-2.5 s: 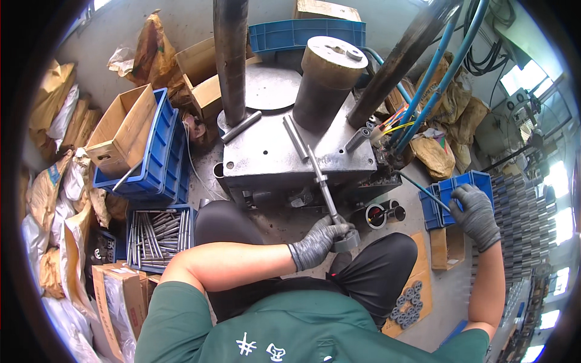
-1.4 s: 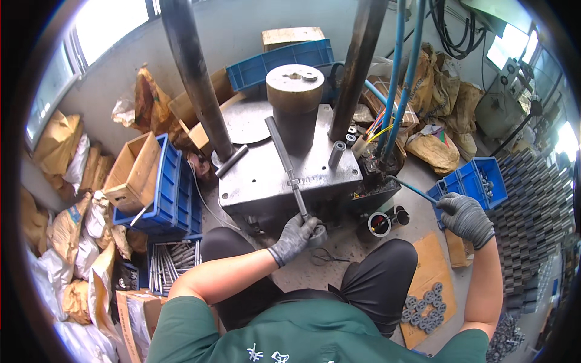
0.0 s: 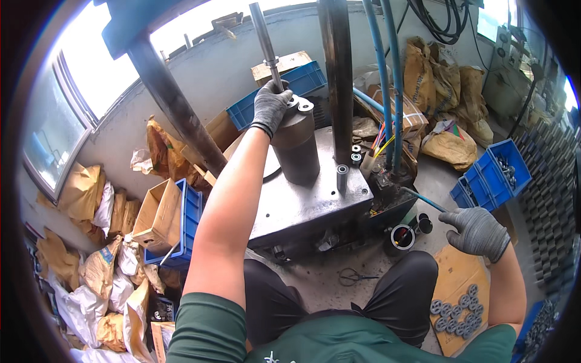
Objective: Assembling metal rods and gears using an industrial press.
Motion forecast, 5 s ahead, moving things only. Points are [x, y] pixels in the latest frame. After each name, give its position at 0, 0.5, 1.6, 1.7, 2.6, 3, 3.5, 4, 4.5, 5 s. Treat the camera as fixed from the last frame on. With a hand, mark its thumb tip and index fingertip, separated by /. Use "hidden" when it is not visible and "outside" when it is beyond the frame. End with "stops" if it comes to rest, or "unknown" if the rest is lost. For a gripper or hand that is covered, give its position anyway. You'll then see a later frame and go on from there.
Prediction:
long steel sleeve tube: [261, 32] [270, 33] [273, 41] [273, 41] [271, 46] [271, 46] [272, 48] [272, 52] stops
blue press lever with ball knob: [434, 205] [426, 218] [422, 217] [422, 217] [426, 204] [431, 183] [426, 217] stops
left hand: [289, 90]/[286, 86] [290, 85]/[288, 87] [286, 78]/[286, 82] [286, 78]/[286, 82] [285, 80]/[285, 83] [286, 78]/[286, 82] [271, 69]/[282, 82] [266, 71]/[280, 79] stops
right hand: [452, 236]/[446, 218] [446, 261]/[447, 256] [449, 251]/[453, 251] [449, 251]/[453, 251] [464, 202]/[461, 198] [470, 150]/[465, 143] [451, 257]/[450, 253] [450, 262]/[449, 258] [453, 257]/[447, 246] [454, 252]/[448, 243]

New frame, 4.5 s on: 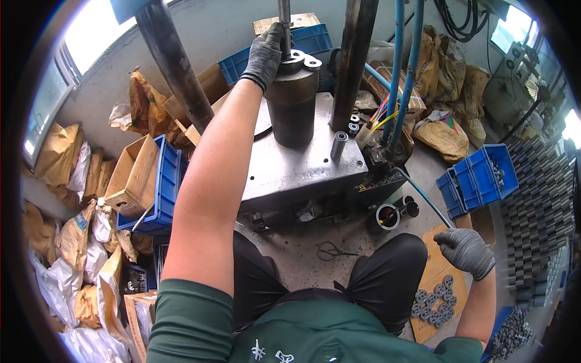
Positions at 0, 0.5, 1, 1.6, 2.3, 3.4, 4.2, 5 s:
steel shaft with gear: [286, 42] [287, 42] [285, 43] [286, 45] [285, 43] [288, 45] [289, 42] [263, 30]
long steel sleeve tube: [284, 10] [285, 12] [283, 13] [284, 11] [282, 9] [287, 3] [289, 2] [204, 11]
blue press lever with ball knob: [428, 200] [428, 199] [429, 197] [445, 145] [445, 145] [456, 199] stops
left hand: [277, 22]/[289, 35] [275, 23]/[289, 35] [274, 23]/[289, 35] [284, 25]/[283, 31] [275, 24]/[286, 32] [280, 25]/[289, 36] [296, 39]/[293, 37] [265, 18]/[263, 23]
right hand: [446, 245]/[441, 233] [448, 240]/[443, 230] [446, 239]/[442, 230] [471, 88]/[473, 84] [471, 97]/[470, 91] [394, 194]/[392, 180] [334, 99]/[336, 94] [303, 66]/[311, 53]

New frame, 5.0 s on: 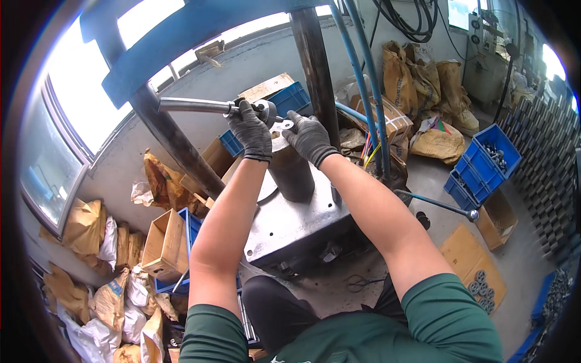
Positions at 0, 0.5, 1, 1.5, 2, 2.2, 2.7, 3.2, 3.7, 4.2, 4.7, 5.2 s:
steel shaft with gear: [245, 111] [259, 103] [259, 103] [255, 103] [265, 97] [275, 93] [264, 96] [272, 94] stops
long steel sleeve tube: [193, 105] [212, 79] [213, 74] [212, 69] [237, 50] [261, 42] [241, 57] [262, 63] [258, 53] [254, 48] [256, 50] [255, 53]
blue press lever with ball knob: [436, 202] [436, 202] [432, 201] [426, 171] [421, 160] [423, 171] [427, 191] [421, 199] [423, 200] [424, 204] [427, 213] [427, 211]
left hand: [243, 101]/[243, 105] [256, 89]/[256, 94] [255, 90]/[257, 94] [251, 88]/[252, 91] [268, 77]/[266, 82] [280, 73]/[277, 78] [265, 75]/[264, 81] [277, 72]/[271, 76] stops
right hand: [286, 131]/[290, 117] [293, 134]/[295, 124] [442, 202]/[438, 196] [424, 128]/[433, 127] [406, 110]/[422, 79] [428, 126]/[430, 109] [449, 178]/[446, 172] [447, 214]/[436, 205] [448, 219]/[439, 211] [449, 226]/[442, 220] [449, 250]/[443, 245] [450, 247]/[444, 242]

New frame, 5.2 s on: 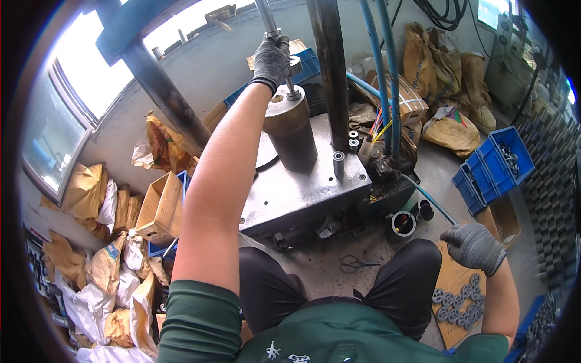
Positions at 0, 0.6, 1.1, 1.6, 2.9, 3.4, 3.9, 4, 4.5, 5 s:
steel shaft with gear: [280, 59] [281, 59] [282, 61] [281, 59] [283, 59] [281, 60] [280, 60] [282, 60] [282, 61] [286, 166]
long steel sleeve tube: [265, 15] [265, 16] [267, 18] [266, 14] [268, 15] [266, 16] [264, 16] [266, 17] [264, 14] [211, 168]
blue press lever with ball knob: [434, 201] [434, 199] [436, 155] [430, 200] [434, 202] [433, 201] [432, 198] [434, 193] [435, 145] [449, 197]
left hand: [287, 36]/[283, 42] [285, 39]/[282, 45] [288, 37]/[285, 42] [286, 39]/[281, 43] [287, 40]/[286, 45] [286, 40]/[283, 44] [286, 40]/[283, 45] [285, 40]/[282, 45] [287, 40]/[283, 45] [283, 159]/[288, 148]
right hand: [452, 245]/[447, 238] [455, 237]/[449, 231] [459, 101]/[456, 92] [449, 242]/[444, 235] [451, 243]/[446, 235] [450, 241]/[446, 233] [454, 235]/[448, 228] [460, 210]/[455, 202] [446, 88]/[445, 81] [462, 115]/[459, 102]

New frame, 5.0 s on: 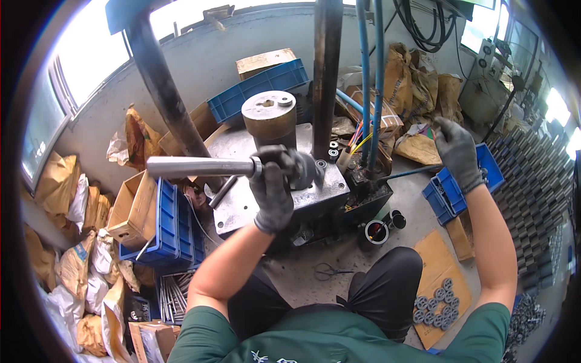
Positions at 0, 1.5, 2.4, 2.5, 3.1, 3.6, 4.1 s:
steel shaft with gear: [277, 169] [310, 225] [482, 235] [502, 276] outside outside outside
long steel sleeve tube: [198, 167] [269, 182] stops
left hand: [275, 161]/[279, 152] [311, 222]/[320, 214] [320, 236]/[326, 230] [318, 237]/[324, 232] [317, 251]/[323, 249] [314, 249]/[321, 248] [312, 248]/[318, 246]
right hand: [440, 131]/[437, 119] [332, 235]/[330, 232] [468, 243]/[457, 241] [495, 282]/[488, 270] outside outside outside

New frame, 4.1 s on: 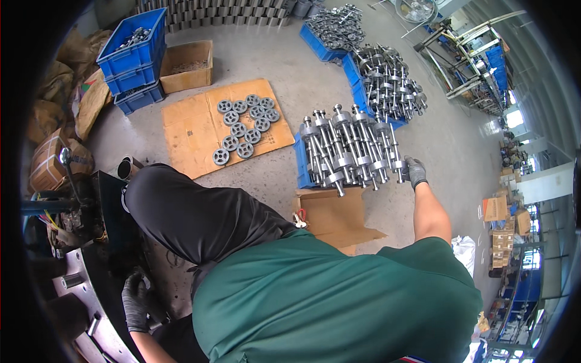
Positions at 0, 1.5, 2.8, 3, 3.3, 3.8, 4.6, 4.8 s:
bare stepped steel rod: hidden hidden hidden hidden outside outside [88, 345] [80, 320]
left hand: [141, 286]/[140, 277] [121, 290]/[115, 283] outside outside outside outside [96, 338]/[92, 342] [97, 323]/[94, 322]
right hand: [404, 154]/[404, 162] [291, 81]/[298, 77] [121, 225]/[122, 228] [119, 235]/[121, 236] [117, 236]/[119, 235] [101, 301]/[98, 306] [72, 278]/[63, 276] [74, 275]/[66, 276]

